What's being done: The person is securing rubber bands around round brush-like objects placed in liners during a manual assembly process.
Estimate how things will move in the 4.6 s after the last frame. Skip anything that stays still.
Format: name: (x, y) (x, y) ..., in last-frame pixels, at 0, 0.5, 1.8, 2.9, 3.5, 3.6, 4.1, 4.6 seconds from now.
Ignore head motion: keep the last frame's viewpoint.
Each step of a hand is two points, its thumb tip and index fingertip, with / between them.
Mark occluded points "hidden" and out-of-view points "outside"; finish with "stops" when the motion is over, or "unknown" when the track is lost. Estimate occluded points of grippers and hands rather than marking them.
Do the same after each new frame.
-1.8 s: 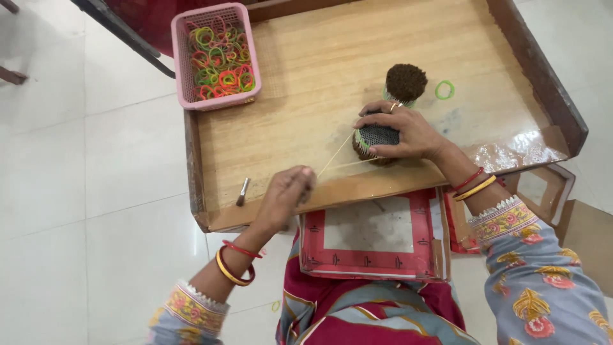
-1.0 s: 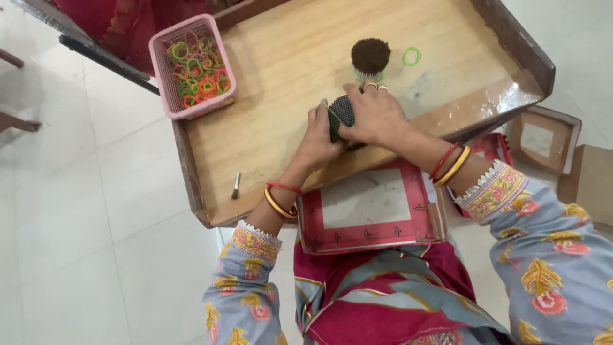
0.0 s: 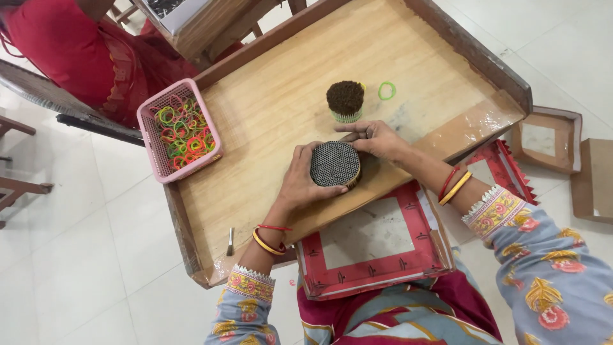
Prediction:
large round bundle of brush heads: (335, 165) (325, 154) (312, 153) (328, 164) (321, 179) stops
green rubber band: (386, 91) (386, 91) (386, 91) (386, 91) (342, 155) (333, 153) (322, 152) (334, 181)
left hand: (344, 191)/(319, 143) (293, 137)/(309, 122) (318, 183)/(313, 178) (293, 146)/(292, 136) (330, 150)/(327, 142) (317, 146)/(327, 152) (290, 167)/(297, 170) (304, 142)/(309, 150)
right hand: (352, 146)/(336, 129) (323, 187)/(334, 120) (359, 141)/(372, 105) (331, 181)/(322, 127) (343, 148)/(341, 149) (338, 145)/(335, 150) (349, 137)/(344, 141) (342, 137)/(345, 141)

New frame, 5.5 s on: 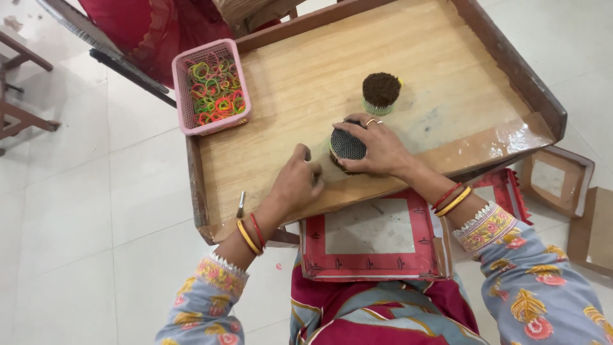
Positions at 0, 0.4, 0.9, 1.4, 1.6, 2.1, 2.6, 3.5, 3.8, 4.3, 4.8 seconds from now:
large round bundle of brush heads: (349, 145) (348, 140) (339, 146) (349, 145) (351, 144) (345, 149) (337, 144) (336, 146) (334, 146) (333, 149) (348, 145)
green rubber band: (329, 159) (308, 176) (326, 146) (351, 135) (355, 133) (363, 157) hidden hidden hidden hidden hidden
left hand: (321, 178)/(318, 173) (266, 198)/(277, 212) (342, 162)/(321, 130) (350, 167)/(326, 120) (348, 168)/(330, 117) (332, 176)/(340, 125) (324, 170)/(328, 157) (334, 202)/(331, 191) (292, 180)/(299, 196) (322, 167)/(320, 164) (306, 159)/(309, 149)
right hand: (341, 164)/(335, 126) (342, 152)/(340, 115) (331, 153)/(345, 108) (368, 150)/(360, 104) (377, 154)/(364, 105) (363, 143)/(352, 129) (339, 172)/(329, 118) (334, 163)/(321, 136) (331, 163)/(319, 138) (332, 161)/(323, 134) (404, 82)/(402, 70)

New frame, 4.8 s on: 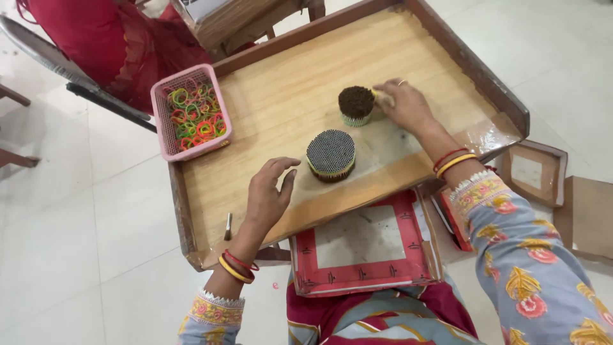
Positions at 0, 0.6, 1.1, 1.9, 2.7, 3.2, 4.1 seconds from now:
large round bundle of brush heads: (331, 156) (331, 156) (331, 156) (325, 157) (312, 173) (323, 164) (323, 166)
yellow rubber band: (376, 94) (337, 145) (333, 135) (317, 181) (301, 170) (321, 150) hidden
left hand: (294, 172)/(296, 162) (318, 135)/(325, 138) (306, 146)/(312, 148) (302, 166)/(306, 165) (314, 176)/(297, 151) (334, 182)/(304, 143) (316, 159)/(311, 138)
right hand: (383, 93)/(380, 82) (353, 133)/(349, 137) (361, 124)/(358, 128) (323, 172)/(315, 137) (320, 181)/(306, 140) (336, 163)/(324, 119) (329, 195)/(318, 140)

